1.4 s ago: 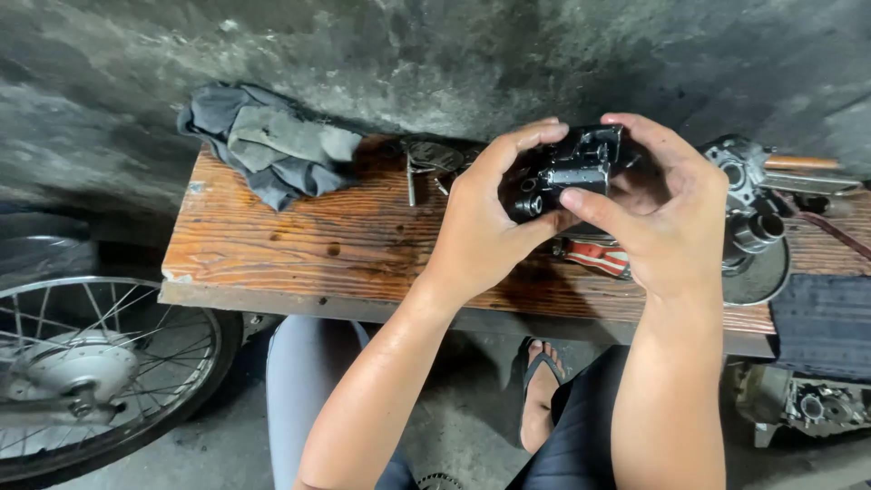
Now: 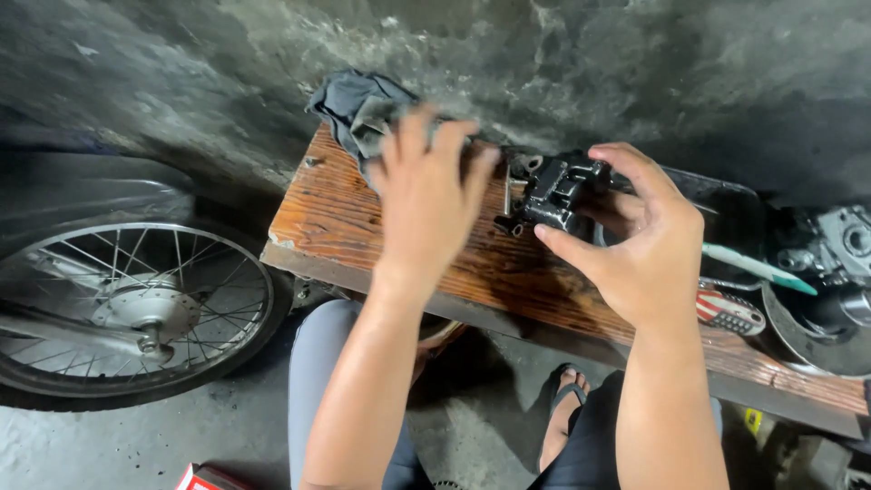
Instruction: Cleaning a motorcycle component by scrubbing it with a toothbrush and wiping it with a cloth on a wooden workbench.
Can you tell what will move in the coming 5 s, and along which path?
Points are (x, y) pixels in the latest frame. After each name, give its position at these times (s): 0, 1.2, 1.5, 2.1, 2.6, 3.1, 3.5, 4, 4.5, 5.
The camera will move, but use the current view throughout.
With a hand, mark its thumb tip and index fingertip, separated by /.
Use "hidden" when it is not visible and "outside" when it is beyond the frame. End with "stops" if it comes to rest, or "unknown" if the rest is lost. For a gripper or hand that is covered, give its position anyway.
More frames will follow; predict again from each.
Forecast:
black metal brake caliper: (555, 191) (617, 236) (627, 244) (617, 191) (661, 207) (688, 209) (826, 184) (853, 192) (826, 198) (692, 175)
small light grey rag: (372, 122) (604, 187) (609, 190) (569, 148) (595, 176) (532, 151) (569, 153) (617, 155) (666, 157) (641, 223)
left hand: (489, 146)/(474, 125) (612, 211)/(633, 185) (622, 193)/(610, 172) (572, 155)/(571, 161) (608, 191)/(591, 194) (547, 150)/(583, 117) (743, 132)/(647, 195) (742, 125)/(688, 195) (676, 172)/(722, 146) (671, 227)/(657, 206)
right hand: (539, 231)/(587, 156) (583, 242)/(652, 158) (574, 255)/(643, 173) (578, 235)/(653, 160) (619, 245)/(701, 167) (672, 251)/(749, 169) (794, 216)/outside (812, 222)/outside (805, 235)/outside (650, 238)/(721, 165)

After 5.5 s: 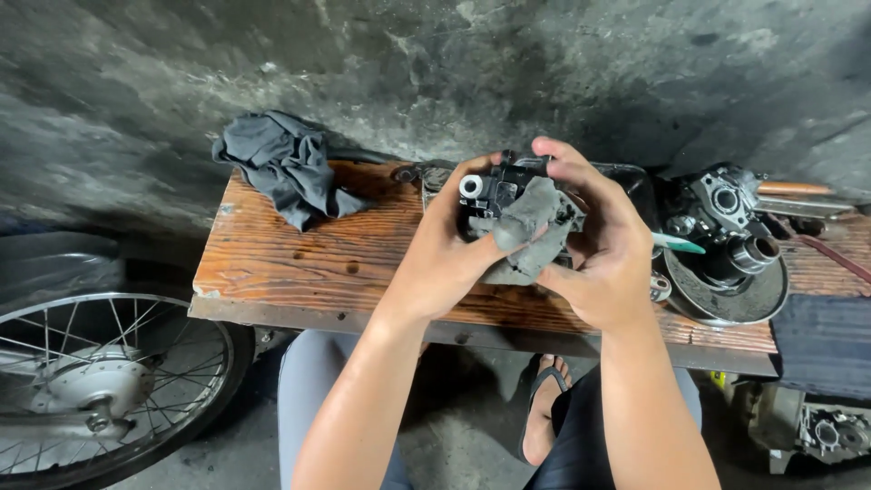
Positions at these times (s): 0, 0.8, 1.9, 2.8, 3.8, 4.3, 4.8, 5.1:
black metal brake caliper: (506, 191) (515, 190) (536, 200) (537, 201) (542, 211) (538, 207) (554, 214) (554, 206)
small light grey rag: (531, 231) (632, 202) (585, 250) (588, 251) (589, 241) (567, 253) (604, 237) (593, 235)
left hand: (531, 226)/(516, 165) (520, 221)/(503, 150) (533, 237)/(532, 171) (525, 238)/(534, 177) (535, 251)/(563, 190) (533, 248)/(561, 187) (552, 245)/(579, 201) (550, 250)/(535, 165)
right hand: (523, 263)/(552, 171) (678, 171)/(695, 161) (582, 197)/(587, 192) (575, 205)/(582, 194) (609, 187)/(612, 184) (578, 206)/(586, 212) (641, 178)/(647, 186) (624, 188)/(629, 184)

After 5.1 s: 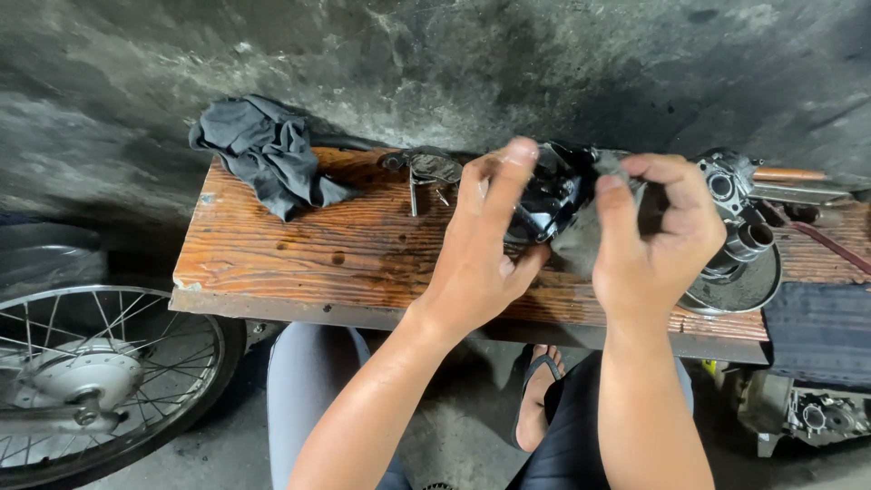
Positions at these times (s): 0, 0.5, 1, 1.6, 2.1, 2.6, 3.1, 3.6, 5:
black metal brake caliper: (544, 195) (524, 190) (525, 201) (520, 193) (514, 183) (498, 179) (521, 188) (532, 194) (526, 198)
small light grey rag: (585, 225) (561, 230) (582, 228) (578, 230) (566, 210) (616, 199) (592, 201) (589, 216) (595, 219)
left hand: (541, 240)/(525, 152) (524, 217)/(513, 134) (536, 207)/(546, 157) (545, 228)/(494, 119) (519, 210)/(476, 140) (495, 211)/(478, 141) (505, 220)/(507, 162) (516, 224)/(522, 155) (516, 228)/(514, 139)
right hand: (617, 176)/(622, 171) (542, 204)/(553, 199) (564, 193)/(572, 186) (574, 188)/(581, 181) (555, 212)/(565, 190) (664, 176)/(675, 150) (574, 187)/(567, 174) (634, 164)/(614, 168) (592, 181)/(590, 184)

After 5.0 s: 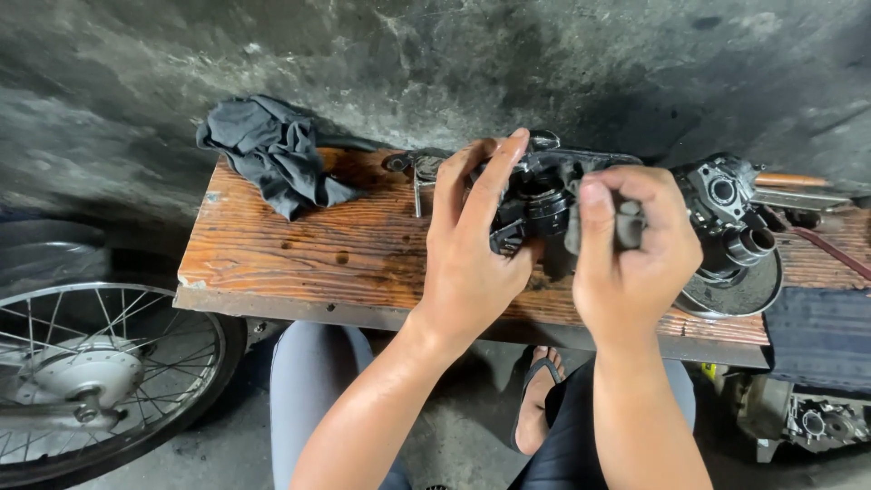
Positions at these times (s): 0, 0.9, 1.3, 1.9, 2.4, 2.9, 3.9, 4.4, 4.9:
black metal brake caliper: (531, 199) (526, 186) (525, 194) (514, 196) (523, 196) (520, 190) (517, 193) (519, 183) (516, 175)
small light grey rag: (599, 220) (557, 253) (597, 225) (578, 234) (586, 236) (572, 248) (573, 231) (546, 232) (549, 239)
left hand: (520, 229)/(520, 140) (531, 217)/(502, 135) (524, 222)/(501, 135) (545, 216)/(508, 143) (538, 218)/(503, 141) (534, 219)/(507, 143) (534, 223)/(501, 138) (543, 216)/(482, 136) (529, 209)/(474, 133)
right hand: (597, 183)/(594, 186) (523, 223)/(523, 225) (584, 194)/(595, 195) (565, 202)/(576, 213) (580, 196)/(598, 208) (537, 212)/(546, 220) (616, 184)/(585, 188) (566, 225)/(567, 171) (538, 225)/(560, 165)

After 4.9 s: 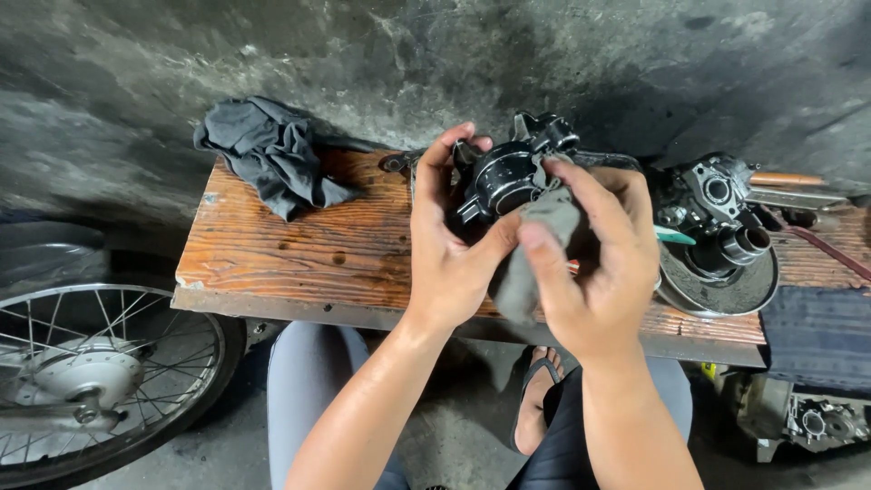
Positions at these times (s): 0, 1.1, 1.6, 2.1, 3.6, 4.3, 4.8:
small light grey rag: (542, 238) (551, 212) (539, 235) (567, 253) (563, 243) (594, 227) (548, 231)
left hand: (521, 209)/(467, 133) (522, 207)/(466, 137) (518, 207)/(463, 130) (503, 200)/(490, 138) (520, 210)/(485, 139) (475, 180)/(512, 154) (492, 188)/(517, 172)
right hand: (530, 224)/(552, 165) (542, 210)/(556, 179) (556, 201)/(559, 175) (590, 215)/(575, 203) (572, 192)/(581, 191) (617, 179)/(632, 173) (556, 202)/(570, 183)

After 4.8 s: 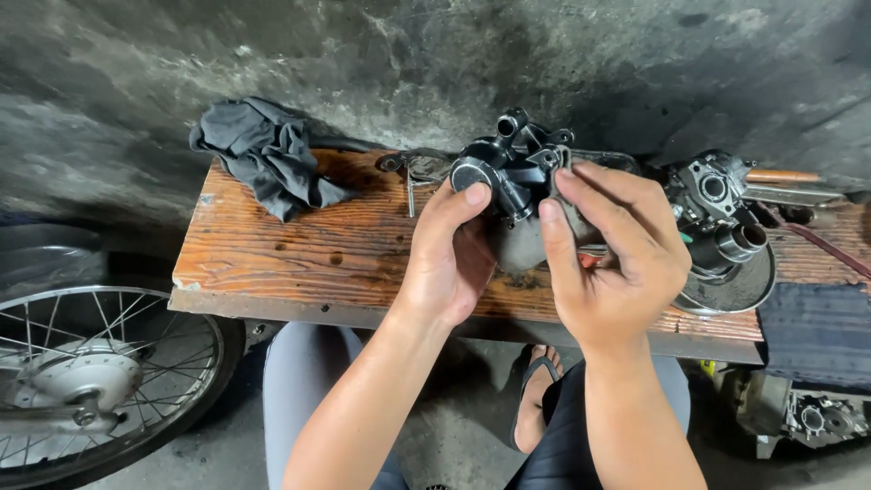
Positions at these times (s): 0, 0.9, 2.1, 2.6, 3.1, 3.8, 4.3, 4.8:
black metal brake caliper: (506, 163) (533, 211) (529, 182) (515, 168) (520, 200) (471, 167) (471, 168) (465, 174)
small light grey rag: (542, 229) (591, 225) (650, 183) (579, 164) (578, 171) (512, 183) (548, 184) (601, 180)
left hand: (486, 186)/(511, 170) (534, 242)/(527, 161) (527, 213)/(502, 141) (458, 184)/(470, 141) (493, 187)/(498, 138) (466, 182)/(431, 148) (472, 182)/(413, 148) (415, 163)/(445, 146)
right hand: (550, 199)/(563, 180) (611, 185)/(608, 172) (691, 159)/(680, 148) (538, 198)/(586, 139) (571, 191)/(581, 153) (514, 226)/(525, 208) (542, 233)/(524, 244) (620, 189)/(626, 167)

